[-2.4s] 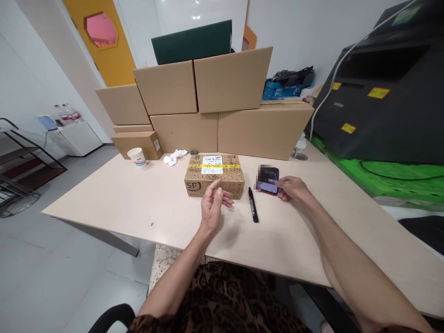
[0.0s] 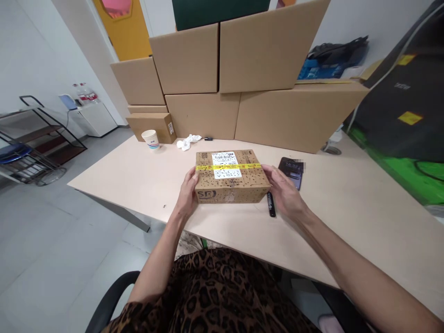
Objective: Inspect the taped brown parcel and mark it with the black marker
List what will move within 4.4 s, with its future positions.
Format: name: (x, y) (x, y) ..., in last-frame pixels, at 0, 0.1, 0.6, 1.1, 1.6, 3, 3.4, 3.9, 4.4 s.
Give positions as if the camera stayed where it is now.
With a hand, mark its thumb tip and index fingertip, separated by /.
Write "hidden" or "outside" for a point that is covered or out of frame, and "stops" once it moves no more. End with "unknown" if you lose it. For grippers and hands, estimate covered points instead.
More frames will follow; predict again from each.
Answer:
brown parcel with yellow tape: (231, 176) (232, 171) (233, 168) (230, 170) (231, 167) (231, 156) (241, 164) (234, 168) (245, 195)
left hand: (196, 174)/(200, 166) (200, 180)/(198, 164) (192, 174)/(200, 166) (195, 161)/(202, 156) (197, 175)/(197, 167) (193, 168)/(189, 153) (199, 165)/(204, 151) (185, 167)/(201, 164) unknown
right hand: (272, 169)/(260, 167) (276, 169)/(265, 164) (275, 168)/(264, 165) (285, 173)/(269, 166) (271, 172)/(260, 168) (272, 168)/(258, 172) (267, 172)/(257, 171) (278, 170)/(259, 166) (274, 174)/(255, 169)

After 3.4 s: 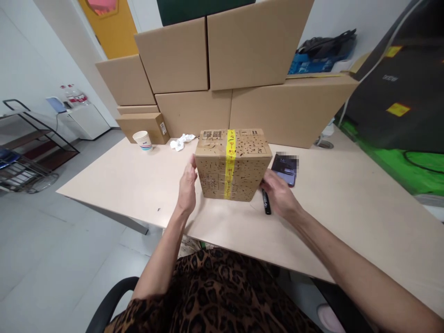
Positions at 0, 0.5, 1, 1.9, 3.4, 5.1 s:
brown parcel with yellow tape: (232, 165) (224, 169) (236, 197) (228, 176) (224, 162) (230, 176)
left hand: (191, 166)/(196, 152) (176, 170)/(193, 165) unknown
right hand: (260, 171)/(251, 169) (271, 168)/(252, 165) (266, 173)/(248, 168) (266, 177)/(255, 160) (255, 180)/(255, 161) unknown

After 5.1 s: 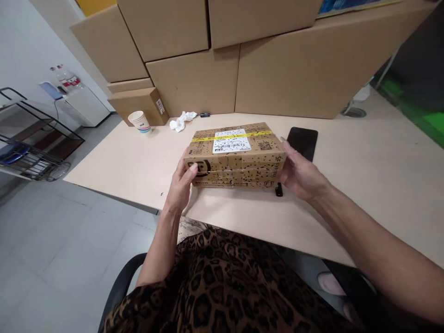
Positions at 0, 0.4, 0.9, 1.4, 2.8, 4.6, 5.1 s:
brown parcel with yellow tape: (236, 155) (232, 140) (227, 141) (231, 146) (242, 125) (238, 141) (246, 146)
left hand: (195, 164)/(194, 147) (196, 166)/(184, 141) (199, 164)/(191, 144) (200, 168)/(185, 142) (250, 165)/(274, 126) (218, 173)/(189, 140) (225, 177)/(204, 138)

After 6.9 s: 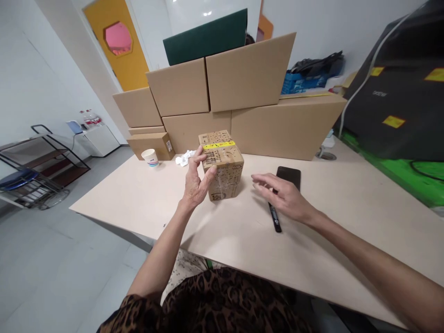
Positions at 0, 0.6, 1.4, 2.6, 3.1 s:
brown parcel with yellow tape: (221, 165) (220, 167) (228, 165) (237, 166) (244, 179)
black marker: (274, 214) (268, 211) (321, 164) (280, 181) (289, 167)
left hand: (215, 170)/(208, 157) (213, 168)/(207, 153) (236, 196)/(216, 176) (223, 171)/(218, 156) (210, 179)/(224, 171)
right hand: (256, 187)/(247, 179) (271, 207)/(269, 212) (293, 165)/(298, 164) (266, 178)/(266, 181) (285, 167)/(282, 172)

